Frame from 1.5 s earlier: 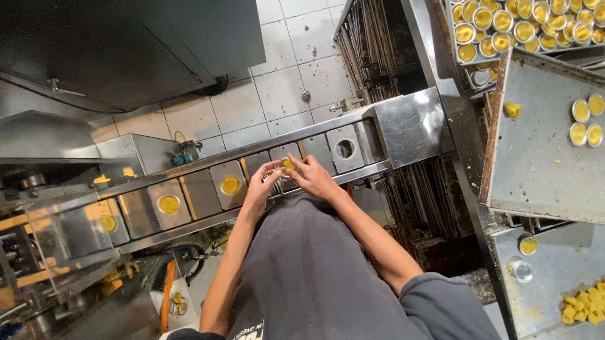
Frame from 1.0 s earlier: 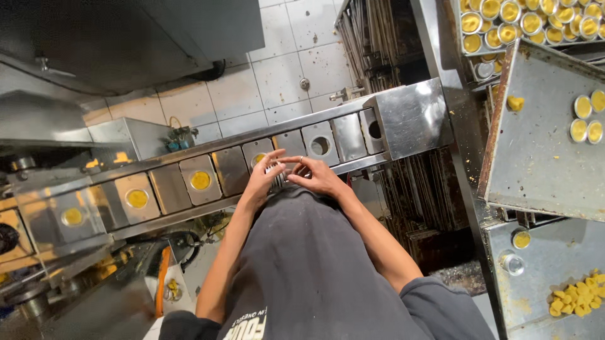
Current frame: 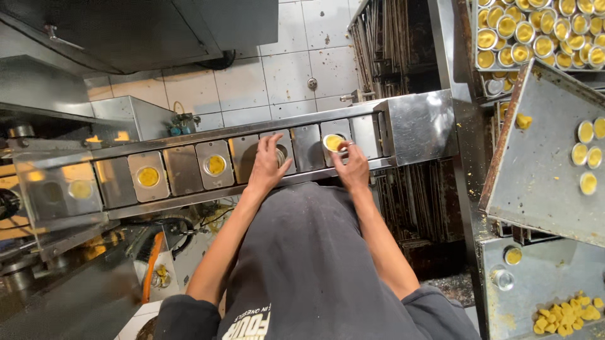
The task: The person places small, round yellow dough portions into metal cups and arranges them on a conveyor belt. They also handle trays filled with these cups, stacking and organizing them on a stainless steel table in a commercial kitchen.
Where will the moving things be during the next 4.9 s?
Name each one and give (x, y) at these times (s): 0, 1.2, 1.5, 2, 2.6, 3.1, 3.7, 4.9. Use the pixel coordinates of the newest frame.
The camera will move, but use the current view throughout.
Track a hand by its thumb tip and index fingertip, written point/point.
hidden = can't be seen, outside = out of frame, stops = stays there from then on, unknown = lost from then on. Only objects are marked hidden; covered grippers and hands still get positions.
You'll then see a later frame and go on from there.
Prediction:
stack of metal cups with dough: (279, 154) (212, 171) (197, 170) (174, 178) (149, 187) (174, 180) (207, 169) (204, 170)
metal cup with yellow dough: (334, 143) (267, 143) (220, 150) stops
left hand: (293, 163)/(283, 136) (229, 179)/(211, 162) (214, 178)/(195, 158) (189, 185)/(169, 166) (165, 195)/(143, 179) (189, 185)/(167, 170) (222, 175)/(204, 158) (229, 176)/(198, 161)
right hand: (329, 155)/(338, 152) (289, 174)/(284, 162) (283, 173)/(278, 161) (288, 170)/(283, 157) (294, 165)/(292, 156) (300, 162)/(298, 154) (305, 163)/(302, 154) (306, 168)/(303, 161)

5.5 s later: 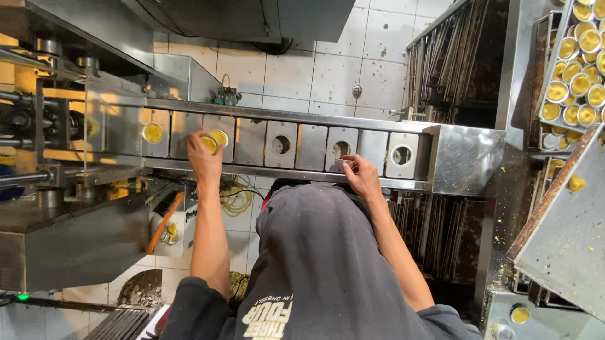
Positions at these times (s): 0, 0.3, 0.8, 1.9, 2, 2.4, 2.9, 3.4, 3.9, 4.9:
stack of metal cups with dough: (208, 144) (196, 142) (235, 142) (187, 153) (212, 146) hidden hidden hidden hidden hidden
left hand: (226, 148)/(203, 131) (217, 146)/(190, 130) (264, 152)/(230, 133) (202, 145)/(178, 132) (230, 144)/(206, 129) (250, 130)/(244, 129) (300, 122)/(290, 102) outside (604, 217)/outside outside
right hand: (342, 168)/(341, 160) (341, 168)/(340, 160) (341, 168)/(340, 160) (339, 171)/(338, 165) (338, 172)/(337, 164) (397, 171)/(397, 163) outside (601, 262)/outside outside outside

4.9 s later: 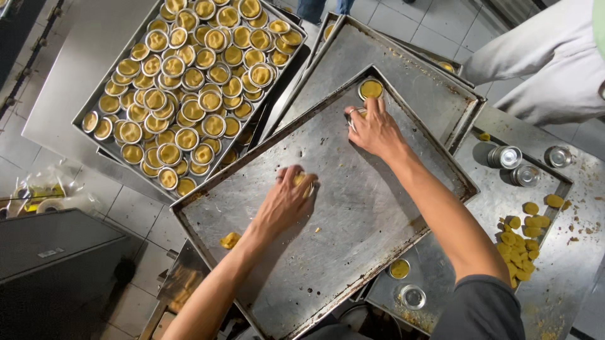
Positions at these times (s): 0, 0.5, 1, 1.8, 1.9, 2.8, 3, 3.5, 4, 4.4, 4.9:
stack of metal cups with dough: (304, 184) (309, 248) outside outside outside outside outside outside outside outside outside
stack of metal cups with dough: (357, 117) (353, 109) (277, 222) outside outside outside outside outside outside (183, 330) (182, 325)
left hand: (306, 202)/(312, 186) (312, 262)/(316, 242) outside outside outside outside outside outside outside outside outside
right hand: (353, 130)/(354, 113) (354, 112)/(350, 96) unknown

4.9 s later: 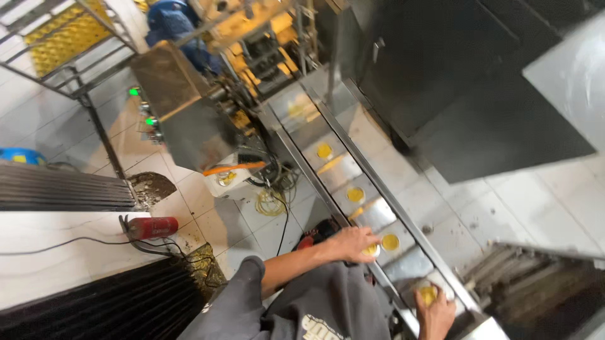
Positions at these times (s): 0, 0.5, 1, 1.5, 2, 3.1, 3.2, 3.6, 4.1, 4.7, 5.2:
stack of metal cups with dough: (372, 248) (366, 237) (376, 245) (387, 247) (435, 288) (418, 264) (426, 275) (446, 296) (426, 276) (409, 253) hidden
stack of metal cups with dough: (427, 295) (440, 292) (435, 303) (419, 277) hidden hidden hidden hidden hidden hidden hidden
left hand: (376, 264)/(379, 247) (370, 253)/(378, 238) (385, 259)/(389, 242) (388, 265)/(398, 249) (424, 302)/(445, 297) (405, 273)/(428, 272) (412, 283)/(439, 282) (427, 305)/(463, 306) (409, 283)/(440, 280) (402, 260)/(420, 253) outside
right hand: (414, 291)/(435, 285) (422, 285)/(452, 290) (413, 290)/(435, 288) (412, 290)/(422, 287) outside outside outside outside outside outside outside

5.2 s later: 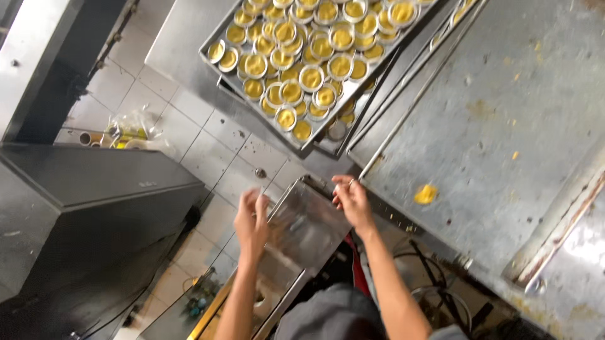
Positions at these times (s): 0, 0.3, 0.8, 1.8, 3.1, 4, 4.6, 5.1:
metal tray full of dough cups: (312, 52) (326, 16) (318, 12) outside outside (496, 197) (470, 160) (450, 152)
left hand: (263, 201)/(262, 194) (281, 119)/(282, 132) (267, 119)/(278, 135) (178, 79)/(196, 49) unknown
right hand: (337, 190)/(334, 182) (326, 167)/(321, 164) (355, 83)/(345, 73) (332, 96)/(330, 60) unknown

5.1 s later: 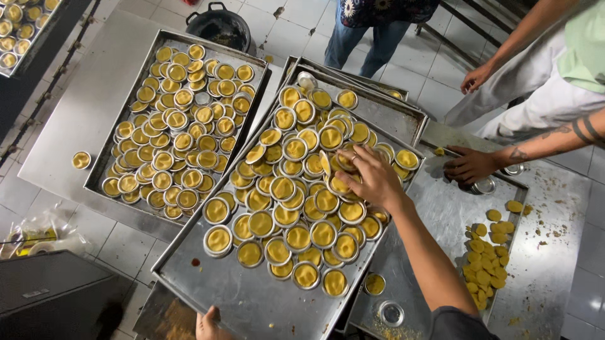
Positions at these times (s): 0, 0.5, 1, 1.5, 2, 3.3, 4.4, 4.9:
right hand: (339, 175)/(343, 161) (336, 105)/(356, 103) (322, 153)/(323, 137) (269, 247)/(266, 222) (274, 122)/(285, 95) (303, 249)/(307, 229) (287, 269)/(273, 256) (304, 290)/(309, 270)

